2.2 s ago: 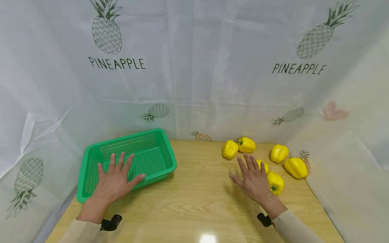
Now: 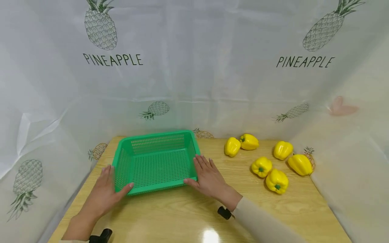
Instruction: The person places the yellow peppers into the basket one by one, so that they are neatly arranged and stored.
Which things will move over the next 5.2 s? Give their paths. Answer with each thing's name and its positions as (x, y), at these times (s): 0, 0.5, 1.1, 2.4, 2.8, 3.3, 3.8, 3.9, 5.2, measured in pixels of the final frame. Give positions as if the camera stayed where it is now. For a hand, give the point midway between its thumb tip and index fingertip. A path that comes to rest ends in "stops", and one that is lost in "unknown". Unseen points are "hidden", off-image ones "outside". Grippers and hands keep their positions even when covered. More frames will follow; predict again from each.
green plastic basket: (157, 163) (192, 166) (196, 169) stops
yellow bell pepper: (261, 167) (261, 167) (261, 167) (253, 166) (252, 165) (251, 166) (250, 165) (251, 165) (233, 146)
left hand: (119, 177) (156, 176) unknown
right hand: (190, 170) (227, 181) (246, 172) (256, 165) (254, 166) (253, 165) (254, 165) (255, 166) (239, 148)

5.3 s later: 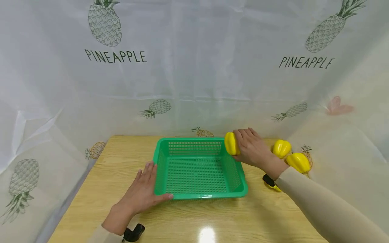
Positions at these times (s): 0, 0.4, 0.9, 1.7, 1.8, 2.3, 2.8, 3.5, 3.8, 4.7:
yellow bell pepper: (232, 143) (200, 143) (177, 155) (172, 160) (172, 160) (174, 161) stops
right hand: (236, 145) (202, 144) (179, 158) (174, 163) (174, 163) (175, 163) (175, 163) (175, 163) (176, 163) (190, 151)

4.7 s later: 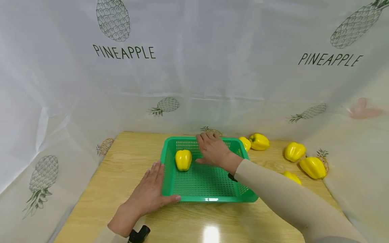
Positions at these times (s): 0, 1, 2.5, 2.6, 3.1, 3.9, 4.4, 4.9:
yellow bell pepper: (292, 180) (288, 186) (297, 180) (297, 180) (293, 178) (292, 175) (286, 169) (280, 162)
right hand: (198, 152) (285, 174) (299, 185) (300, 187) (302, 178) (297, 180) (291, 175) (284, 165)

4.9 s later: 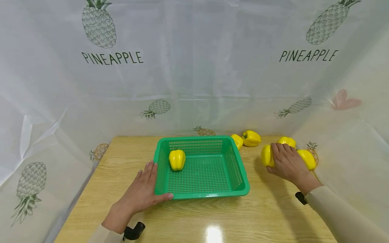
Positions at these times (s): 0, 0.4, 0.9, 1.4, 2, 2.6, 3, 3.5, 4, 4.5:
yellow bell pepper: (268, 155) (258, 147) (232, 137) (204, 142) (197, 154) (195, 157) stops
right hand: (274, 159) (263, 150) (237, 139) (208, 145) (199, 158) (198, 160) stops

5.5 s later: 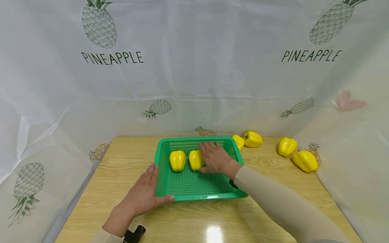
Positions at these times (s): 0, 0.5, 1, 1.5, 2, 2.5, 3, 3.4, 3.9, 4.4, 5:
yellow bell pepper: (305, 161) (305, 161) (302, 159) (299, 158) (299, 159) (294, 162) (274, 167) (269, 169) (270, 169) (270, 169) (266, 168)
right hand: (200, 159) (227, 150) (286, 149) (304, 160) (306, 161) (298, 164) (277, 168) (273, 173) (275, 172) (276, 172) (269, 170)

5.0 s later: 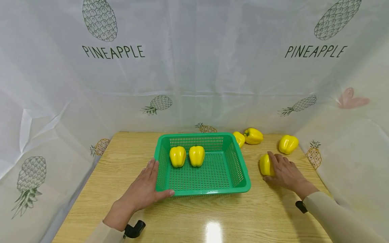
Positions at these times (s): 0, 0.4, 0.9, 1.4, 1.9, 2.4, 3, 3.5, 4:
yellow bell pepper: (266, 165) (266, 164) (264, 159) (257, 151) (236, 142) (213, 145) (210, 151) (213, 155) (213, 156)
right hand: (270, 167) (271, 167) (268, 160) (262, 152) (240, 142) (215, 148) (213, 154) (216, 157) (215, 158)

